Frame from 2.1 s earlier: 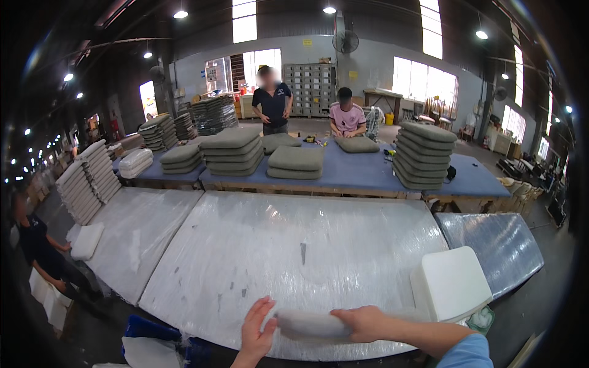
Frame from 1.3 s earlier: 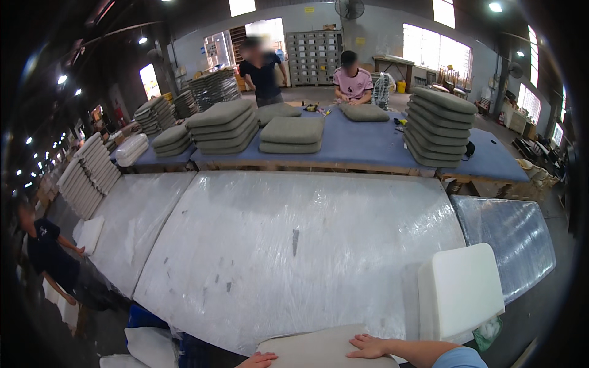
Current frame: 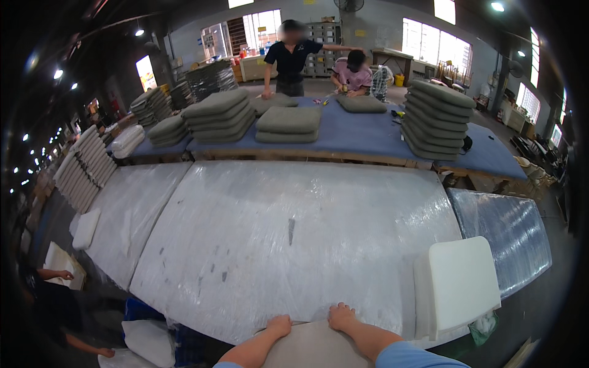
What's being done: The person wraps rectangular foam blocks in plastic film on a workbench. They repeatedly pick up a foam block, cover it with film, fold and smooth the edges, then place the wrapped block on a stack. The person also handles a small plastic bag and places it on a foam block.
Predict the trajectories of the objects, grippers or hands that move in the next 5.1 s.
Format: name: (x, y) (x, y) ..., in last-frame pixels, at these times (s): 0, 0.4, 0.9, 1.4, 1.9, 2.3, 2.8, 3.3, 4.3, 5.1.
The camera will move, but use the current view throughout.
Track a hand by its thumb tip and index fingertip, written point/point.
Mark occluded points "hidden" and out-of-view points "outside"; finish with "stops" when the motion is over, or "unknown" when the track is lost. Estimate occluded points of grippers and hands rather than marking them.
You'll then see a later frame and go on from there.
light gray fabric-covered foam cushion: (315, 350) (313, 346) (311, 354) (315, 346) (314, 349) (314, 348) (310, 347) (313, 342) (296, 349) (311, 341)
left hand: (293, 321)/(289, 321) (297, 320)/(293, 320) (303, 319)/(299, 320) (301, 318)/(303, 316) (305, 318)/(304, 316) (307, 318)/(303, 317) (285, 320)/(281, 323) (282, 361)/(268, 345) (286, 335)/(264, 343) (246, 352)/(242, 337)
right hand: (329, 319)/(332, 309) (316, 315)/(312, 304) (307, 315)/(310, 313) (322, 319)/(329, 321) (326, 309)/(333, 312) (322, 309)/(329, 309) (335, 313)/(341, 313) (354, 335)/(364, 320) (352, 324)/(373, 319) (382, 310)/(378, 300)

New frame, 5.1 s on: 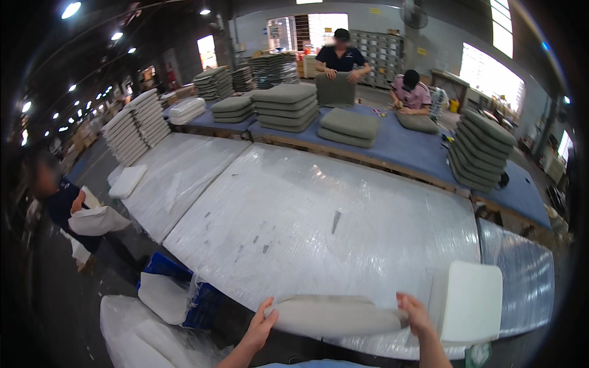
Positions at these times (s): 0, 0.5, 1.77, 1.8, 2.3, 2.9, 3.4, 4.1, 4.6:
light gray fabric-covered foam cushion: (336, 316) (327, 316) (325, 348) (325, 349) (329, 346) (332, 341) (329, 336) (326, 351) (329, 350)
left hand: (277, 314)/(274, 302) (309, 334)/(309, 313) (297, 318)/(269, 306) (296, 316)/(269, 304) (316, 303)/(311, 297) (325, 307)/(321, 304) (327, 301)/(321, 303) (316, 306)/(310, 305) (305, 303)/(305, 303)
right hand: (401, 300)/(398, 295) (324, 335)/(329, 318) (360, 318)/(380, 319) (360, 317)/(380, 319) (362, 313)/(380, 312) (340, 304)/(343, 304) (344, 300)/(350, 303) (350, 306)/(358, 305) (359, 293)/(365, 301)

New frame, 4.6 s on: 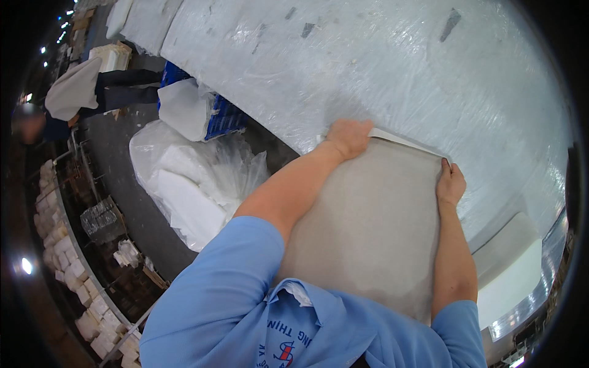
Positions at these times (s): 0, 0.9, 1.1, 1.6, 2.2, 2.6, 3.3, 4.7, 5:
light gray fabric-covered foam cushion: (368, 225) (369, 221) (369, 219) (378, 211) (409, 197) (431, 229) (434, 212) (458, 226) (466, 209)
left hand: (365, 134)/(364, 132) (369, 134)/(363, 126) (326, 162)/(322, 140) (326, 158)/(332, 142) (453, 197)/(433, 78) (481, 187)/(459, 79) (481, 45)/(480, 74) unknown
right hand: (445, 158)/(445, 172) (441, 151)/(445, 162) (448, 172)/(457, 159) (447, 189)/(439, 196) (438, 145)/(433, 131) (510, 107)/(518, 64) (505, 31)/(521, 81) (539, 68)/(532, 97) unknown

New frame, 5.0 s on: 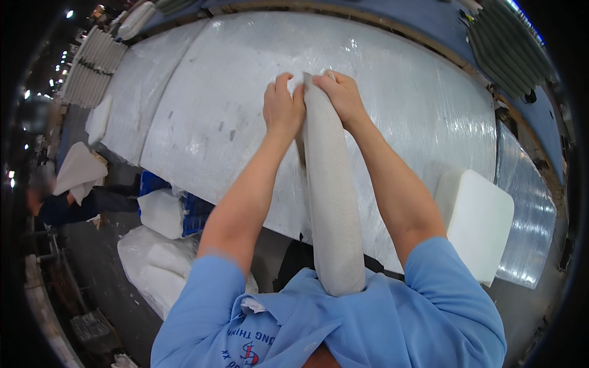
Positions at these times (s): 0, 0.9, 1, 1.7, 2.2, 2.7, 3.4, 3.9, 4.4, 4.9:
light gray fabric-covered foam cushion: (331, 184) (272, 201) (271, 195) (278, 226) (306, 192) (280, 176) (303, 186) (278, 188) (239, 212) (241, 212)
left hand: (297, 82)/(288, 77) (282, 267)/(233, 251) (266, 257)/(223, 244) (280, 216)/(239, 188) (297, 160)/(271, 146) (262, 198)/(266, 192) (310, 253)/(288, 212) (257, 270)/(239, 239) (243, 252)/(209, 238) (241, 244)/(220, 239)
right hand: (317, 76)/(323, 90) (289, 79)/(305, 92) (308, 81)/(317, 98) (275, 199)/(259, 164) (302, 151)/(295, 110) (278, 219)/(280, 178) (289, 238)/(289, 219) (244, 262)/(241, 239) (244, 245)/(215, 223) (238, 238)/(223, 221)

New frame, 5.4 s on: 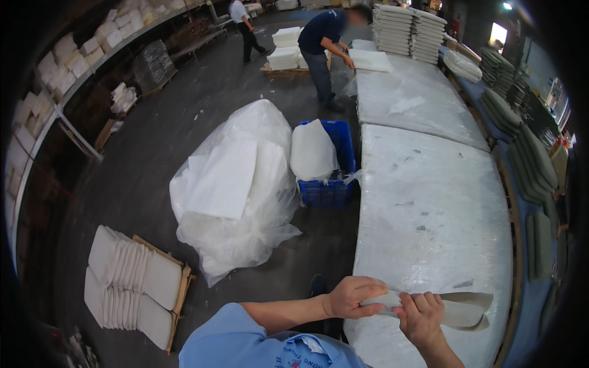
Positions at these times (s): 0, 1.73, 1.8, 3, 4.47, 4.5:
light gray fabric-covered foam cushion: (419, 307) (398, 327) (400, 322) (445, 322) (366, 348) (367, 348)
left hand: (381, 307)/(385, 291) (355, 284)/(361, 293) (355, 279)/(360, 288) (380, 324)/(397, 302) (361, 295)/(358, 289) (360, 293)/(358, 288)
right hand: (392, 309)/(404, 296) (383, 357)/(404, 325) (388, 348)/(410, 320) (395, 318)/(406, 307) (365, 311)/(369, 301) (364, 308)/(368, 299)

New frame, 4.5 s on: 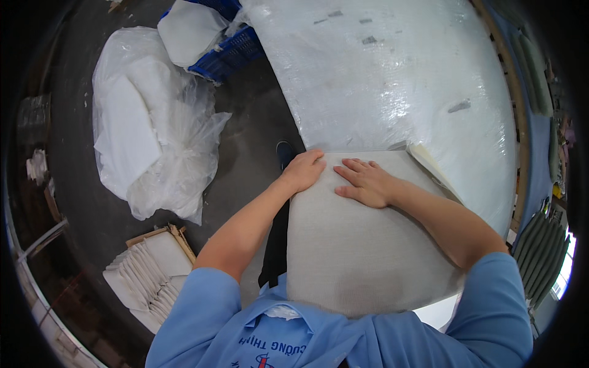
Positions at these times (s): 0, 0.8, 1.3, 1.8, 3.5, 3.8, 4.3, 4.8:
light gray fabric-covered foam cushion: (368, 235) (422, 210) (436, 209) (437, 190) (451, 208) (451, 208) (457, 209) (437, 209)
left hand: (326, 162)/(322, 153) (276, 122)/(288, 122) (393, 220)/(426, 171) (409, 197)/(408, 175) (432, 220)/(438, 201) (432, 226)/(434, 204) (453, 231)/(466, 195) (438, 246)/(440, 197)
right hand: (338, 188)/(340, 167) (445, 241)/(472, 207) (429, 240)/(471, 195) (432, 209)/(467, 176) (455, 231)/(480, 207) (453, 229)/(473, 211) (459, 225)/(479, 209) (447, 249)/(468, 227)

